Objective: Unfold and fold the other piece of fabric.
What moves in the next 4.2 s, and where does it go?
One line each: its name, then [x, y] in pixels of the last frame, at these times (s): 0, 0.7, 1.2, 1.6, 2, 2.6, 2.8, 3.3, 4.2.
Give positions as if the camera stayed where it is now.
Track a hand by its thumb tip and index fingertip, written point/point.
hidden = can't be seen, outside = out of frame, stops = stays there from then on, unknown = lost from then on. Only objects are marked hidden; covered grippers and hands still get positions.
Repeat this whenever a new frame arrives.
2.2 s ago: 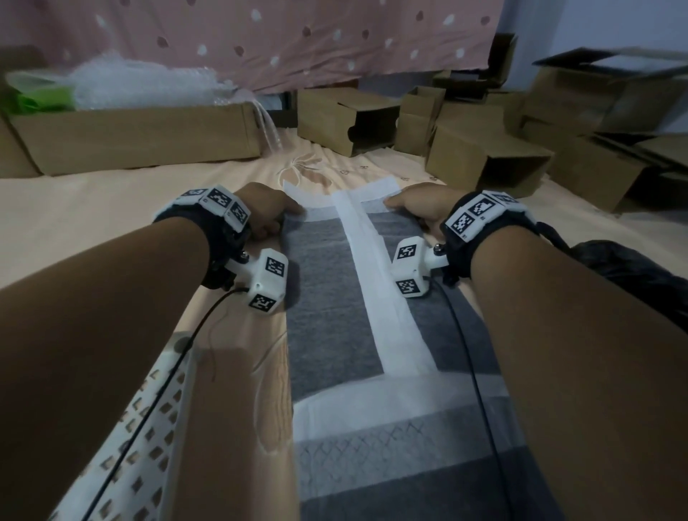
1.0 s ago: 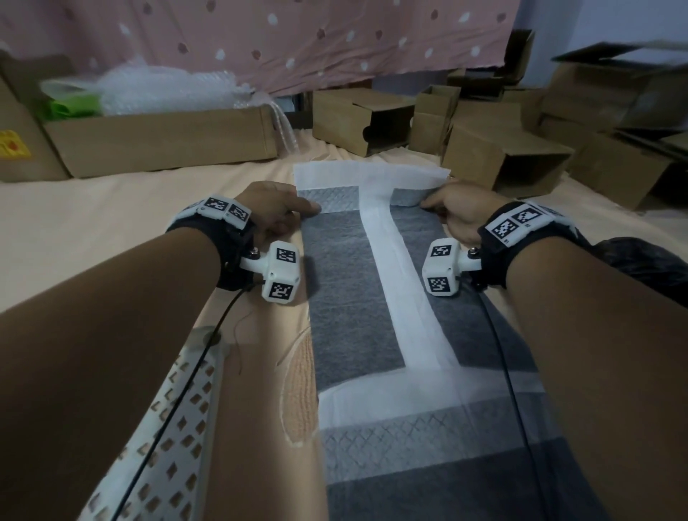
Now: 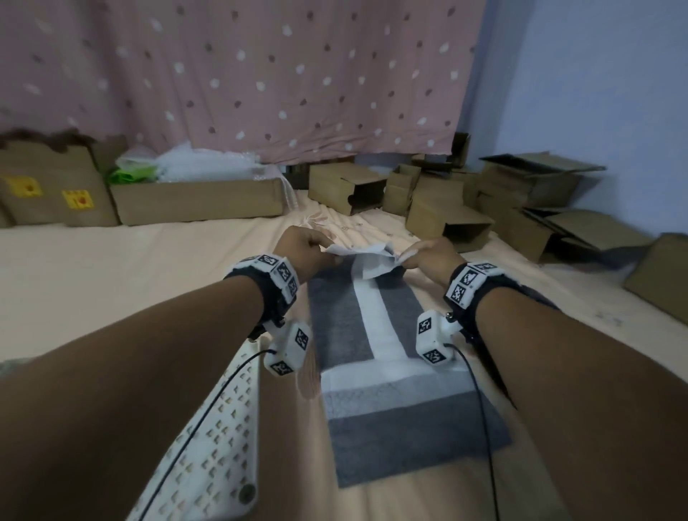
gray fabric with white strips: [385, 349] [430, 401] [430, 401] [430, 401] [403, 377] [388, 353] [449, 366] [332, 381] [316, 409]
left hand: [338, 261]/[337, 255] [347, 298]/[351, 296] [399, 356]/[398, 353] [440, 425]/[439, 423] [485, 458]/[461, 390] [429, 385]/[416, 373] [437, 360]/[398, 371] [303, 339]/[300, 351] [255, 334]/[270, 354]
right hand: [406, 266]/[400, 261] [462, 300]/[444, 300] [495, 397]/[489, 383] [504, 439]/[505, 430] [496, 428]/[507, 441] [458, 351]/[457, 382] [468, 354]/[472, 371] [434, 409]/[426, 341] [452, 409]/[464, 409]

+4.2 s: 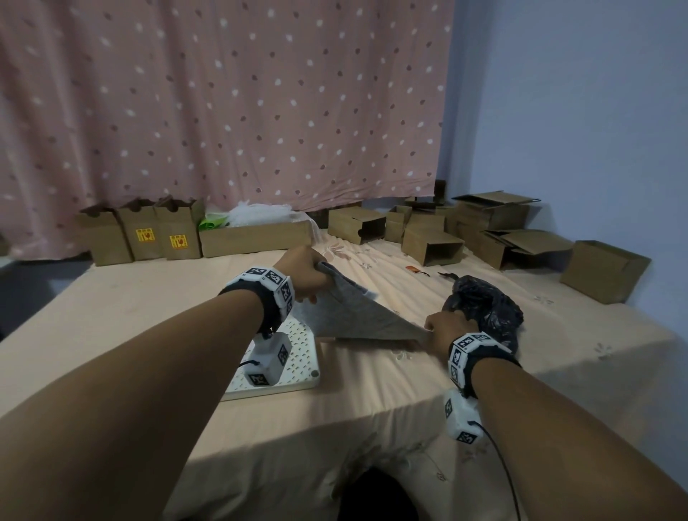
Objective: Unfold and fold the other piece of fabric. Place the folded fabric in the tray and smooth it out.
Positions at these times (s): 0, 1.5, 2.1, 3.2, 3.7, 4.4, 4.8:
gray fabric with white strips: [349, 312] [322, 314] [309, 311] [307, 361] [303, 381] [283, 316] [243, 308]
left hand: [323, 280]/[329, 288] [285, 271]/[286, 283] [266, 279]/[265, 286] [251, 319]/[234, 326] [231, 358]/[218, 359] [202, 324]/[213, 312] [162, 319]/[172, 309]
right hand: [423, 338]/[431, 339] [396, 387]/[391, 342] [407, 346]/[414, 351] [370, 333]/[367, 330] [370, 367]/[379, 364] [359, 313]/[366, 307] [320, 308]/[323, 311]

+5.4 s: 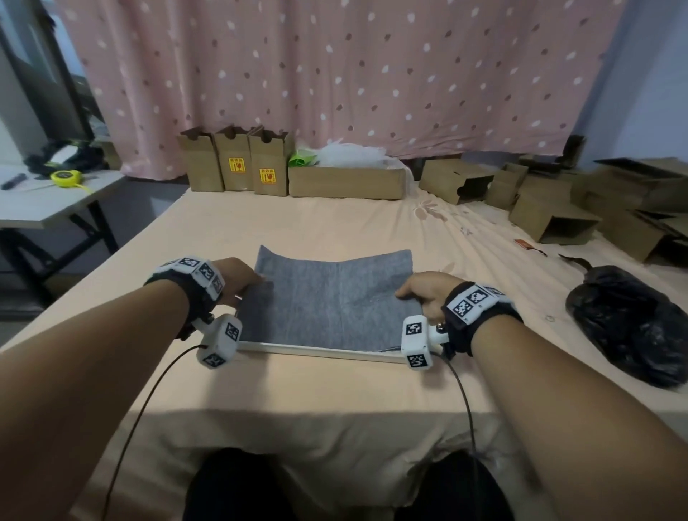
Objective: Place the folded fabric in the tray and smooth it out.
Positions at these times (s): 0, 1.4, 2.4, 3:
left hand: [268, 284]/[259, 294] [256, 288]/[246, 291] [249, 291]/[237, 294] [253, 286]/[243, 286]
right hand: [401, 300]/[390, 296] [402, 288]/[406, 287] [408, 293]/[407, 296] [393, 291]/[399, 280]

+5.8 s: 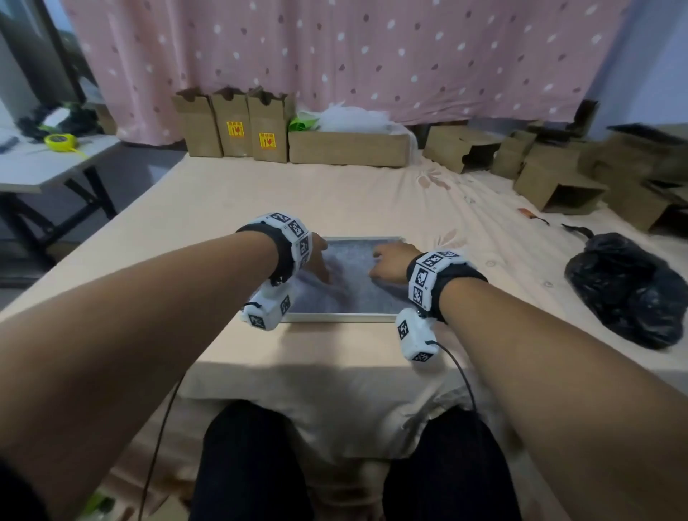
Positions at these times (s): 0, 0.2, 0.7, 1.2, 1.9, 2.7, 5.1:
white perforated plastic tray: [344, 301] [344, 301] [344, 301] [344, 301] [339, 304] [350, 301] [359, 297]
left hand: [330, 287]/[316, 261] [320, 307]/[291, 306] [292, 309]/[264, 312] [268, 323]/[263, 308] [262, 314]/[266, 312] [255, 280]/[256, 281] [276, 282]/[273, 286]
right hand: [374, 270]/[377, 258] [397, 290]/[399, 291] [411, 297]/[415, 302] [422, 308]/[426, 315] [419, 308]/[421, 316] [436, 291]/[440, 297] [432, 284]/[443, 275]

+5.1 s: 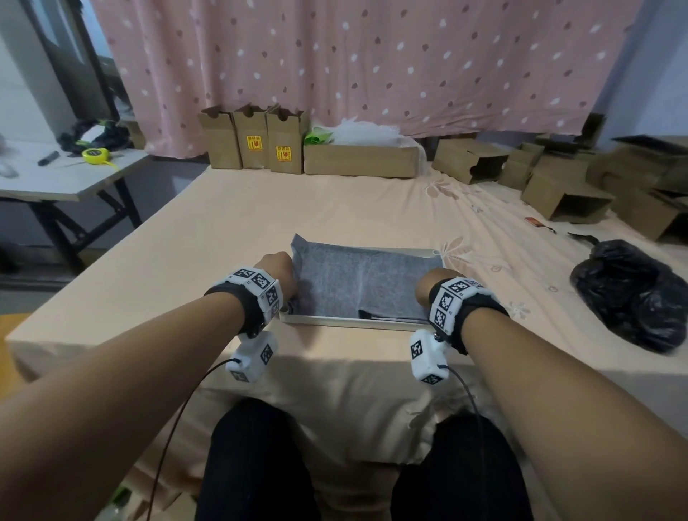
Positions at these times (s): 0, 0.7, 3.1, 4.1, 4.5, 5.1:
gray fabric with white strips: [360, 283] [367, 281] [375, 284] stops
left hand: [289, 282]/[287, 285] [296, 284]/[286, 291] [342, 257]/[339, 251] [314, 302]/[298, 307] [323, 301]/[313, 299] [360, 252]/[368, 254]
right hand: [437, 285]/[448, 277] [454, 279]/[452, 279] [425, 270]/[422, 272] [440, 308]/[447, 317] [433, 312]/[433, 324] [394, 251]/[382, 256]

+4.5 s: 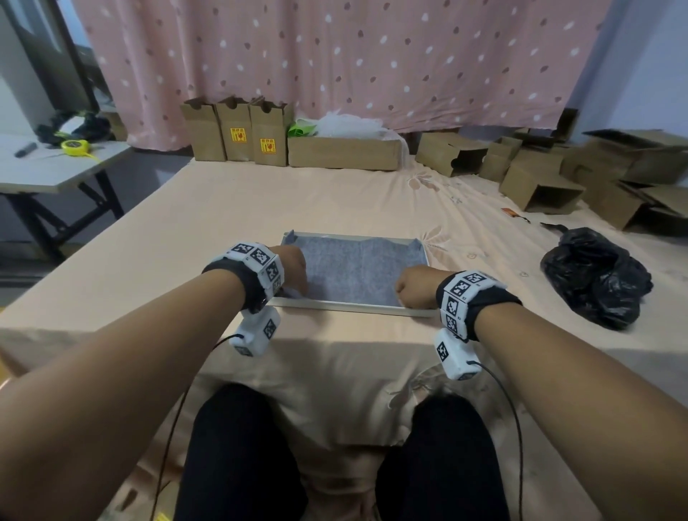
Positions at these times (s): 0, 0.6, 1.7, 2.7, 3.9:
left hand: [304, 287]/[295, 286] [341, 241]/[349, 242] [325, 238]/[332, 245] [298, 237]/[320, 244] [294, 306]/[299, 300]
right hand: [409, 296]/[410, 307] [374, 239]/[363, 245] [374, 236]/[366, 239] [360, 249]/[349, 259] [391, 286]/[394, 295]

